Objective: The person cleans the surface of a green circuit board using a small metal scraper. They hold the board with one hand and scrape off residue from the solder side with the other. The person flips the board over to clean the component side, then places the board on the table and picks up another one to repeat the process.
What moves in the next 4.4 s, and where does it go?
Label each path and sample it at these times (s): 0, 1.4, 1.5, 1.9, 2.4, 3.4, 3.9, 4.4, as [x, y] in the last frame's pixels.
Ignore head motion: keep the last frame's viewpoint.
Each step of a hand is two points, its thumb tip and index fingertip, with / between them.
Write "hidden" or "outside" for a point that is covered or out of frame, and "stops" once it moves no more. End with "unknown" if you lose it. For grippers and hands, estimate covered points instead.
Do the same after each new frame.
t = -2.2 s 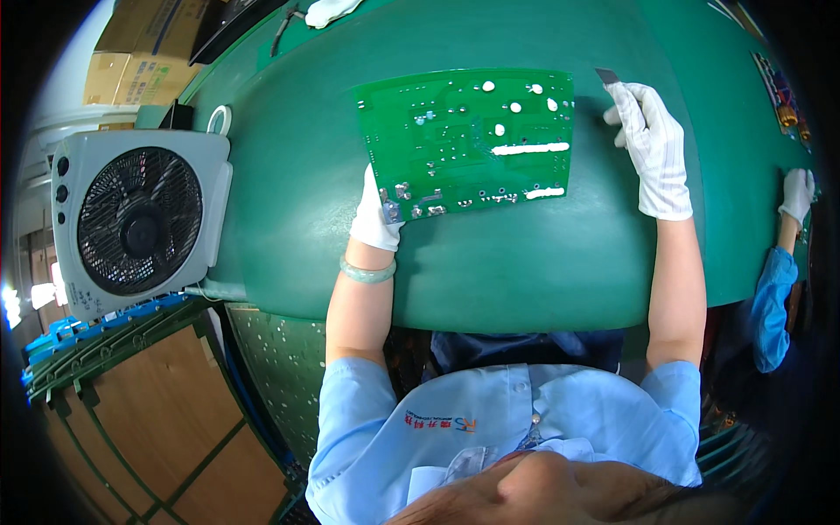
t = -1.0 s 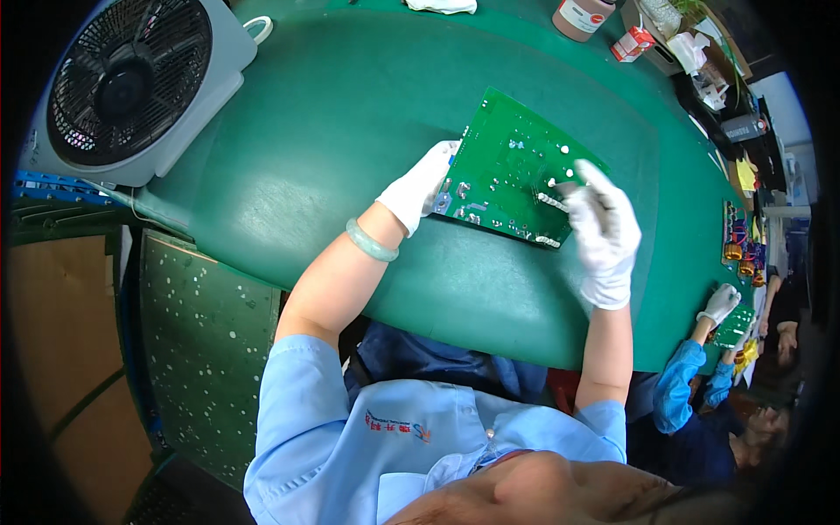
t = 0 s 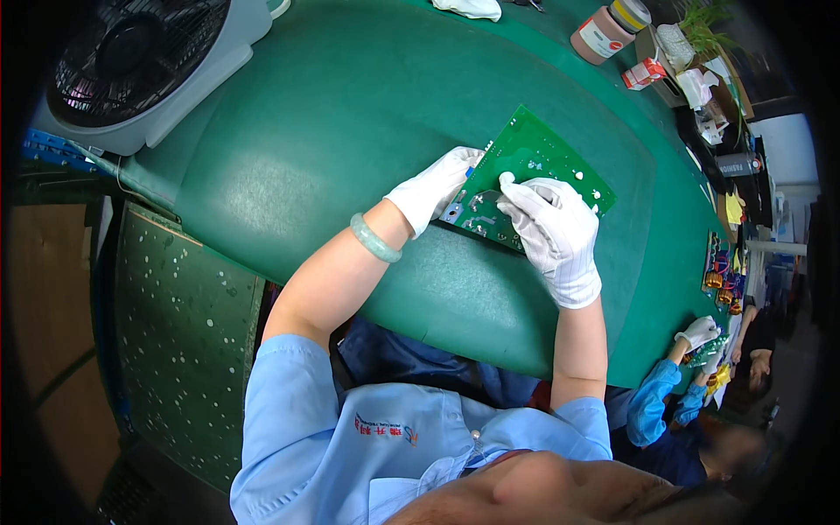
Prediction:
green circuit board with coil and capacitors: [522, 176] [528, 182] [529, 180] [501, 122] [435, 77] [417, 94] [401, 88] [406, 93]
small metal scraper with taped handle: [499, 197] [554, 309] [565, 307] [582, 302] [584, 305] [535, 226] [501, 180] hidden
left hand: [499, 152]/[508, 168] [485, 147]/[491, 156] [481, 147]/[486, 154] [416, 113]/[445, 114] [370, 90]/[397, 84] [354, 105]/[387, 87] [353, 101]/[376, 84] [358, 109]/[375, 89]
right hand: [509, 206]/[507, 178] [560, 320]/[558, 310] [565, 319]/[566, 310] [577, 315]/[578, 299] [578, 299]/[580, 305] [560, 350]/[540, 356] [522, 131]/[500, 139] [496, 328]/[468, 334]

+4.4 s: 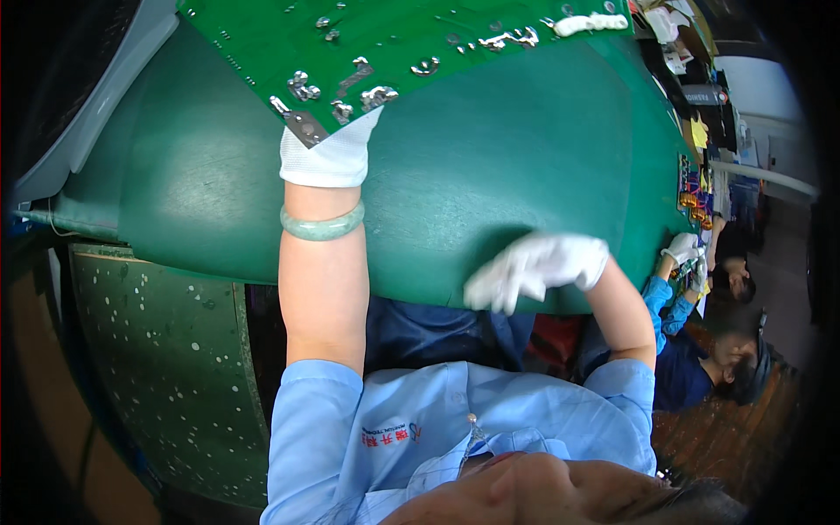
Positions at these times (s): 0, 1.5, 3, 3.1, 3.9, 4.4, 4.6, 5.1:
green circuit board with coil and capacitors: [387, 29] [534, 127] [506, 150] [505, 150] [494, 150] [491, 150] [493, 154] [496, 157]
small metal scraper with taped handle: hidden hidden [642, 208] [641, 208] [572, 152] [578, 167] [599, 163] [576, 157]
left hand: [330, 52]/[344, 29] [504, 97]/[496, 108] [469, 80]/[465, 102] [468, 79]/[463, 102] [438, 39]/[436, 77] outside/[368, 42] outside/[379, 41] outside/[368, 35]
right hand: [523, 275]/[491, 286] [612, 247]/[592, 249] [656, 187]/[650, 167] [657, 191]/[653, 171] [570, 164]/[573, 131] [566, 162]/[574, 128] [579, 155]/[572, 132] [571, 167]/[571, 139]

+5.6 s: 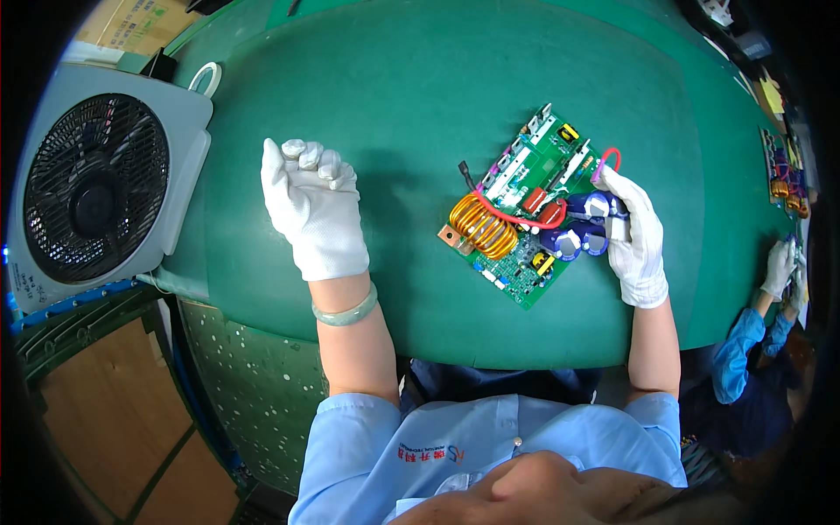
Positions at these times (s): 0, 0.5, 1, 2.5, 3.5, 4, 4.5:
green circuit board with coil and capacitors: [535, 207] [539, 210] [541, 217] [498, 206] [212, 331] [206, 346] [206, 346]
left hand: [266, 145]/[289, 155] [244, 154]/[271, 158] [253, 144]/[280, 151] [462, 259]/[410, 237] [216, 333]/[220, 346] [212, 308]/[191, 323] [658, 146]/[642, 136]
right hand: [603, 212]/[607, 171] [623, 229]/[620, 189] [605, 239]/[615, 194] [663, 145]/[656, 133] [664, 123]/[664, 120] [663, 127]/[664, 120] [676, 146]/[674, 131]

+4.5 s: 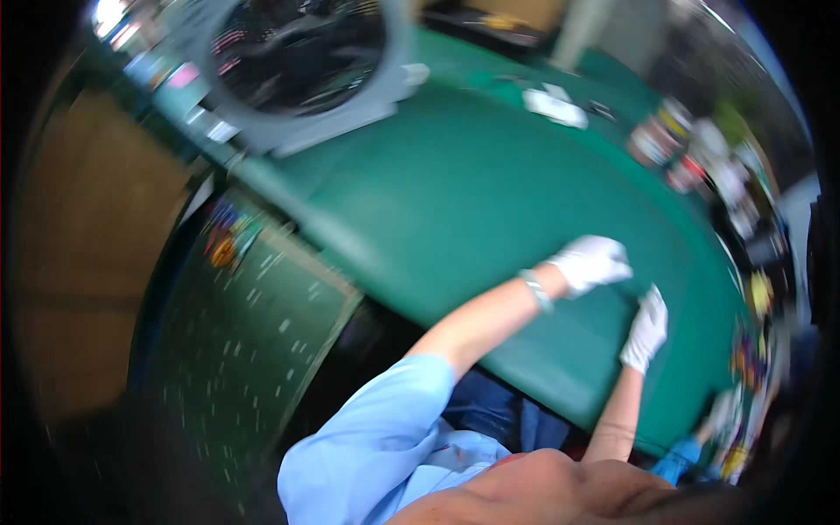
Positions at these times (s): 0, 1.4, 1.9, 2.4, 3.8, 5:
green circuit board with coil and capacitors: [744, 357] [744, 357] [740, 351] [730, 345] [579, 311] [573, 323]
left hand: [625, 274]/[618, 269] [550, 273]/[567, 236] [538, 273]/[559, 235] [557, 275]/[568, 236] [558, 320]/[574, 316] [499, 309]/[518, 325]
right hand: [649, 298]/[652, 289] [719, 360]/[730, 356] [731, 357]/[737, 363] [712, 345]/[722, 353] [570, 388]/[583, 382] [575, 390]/[586, 386]

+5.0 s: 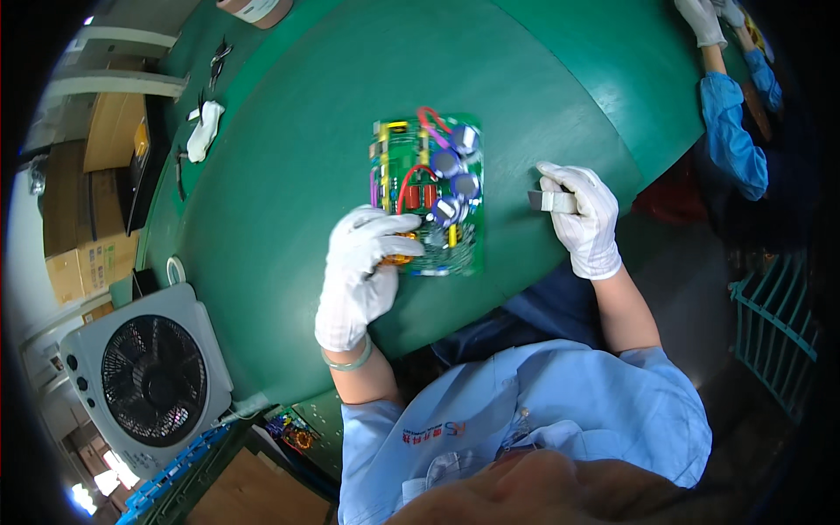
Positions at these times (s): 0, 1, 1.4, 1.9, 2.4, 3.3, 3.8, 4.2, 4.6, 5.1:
small metal scraper with taped handle: [553, 201] [570, 187] [572, 163] [487, 132] [489, 126] [470, 148] [495, 134] [497, 115] [496, 122] [514, 99]
green circuit board with coil and capacitors: [425, 194] [382, 228] [371, 236] [388, 221] [388, 218] [397, 206] [384, 217] [375, 226] [380, 223] [386, 223]
left hand: [390, 261]/[416, 248] [298, 214]/[300, 195] [299, 207]/[302, 191] [368, 216]/[361, 189] [362, 206]/[355, 186] [374, 261]/[394, 239] [348, 243]/[360, 229] [351, 255]/[367, 237] [347, 250]/[358, 238] [378, 228]/[331, 186]
right hand: [548, 183]/[549, 169] [556, 177]/[551, 161] [549, 162]/[544, 140] [460, 140]/[443, 128] [463, 149]/[443, 135] [447, 159]/[423, 145] [464, 161]/[440, 154] [479, 148]/[457, 148] [474, 156]/[458, 159] [487, 126]/[457, 127]

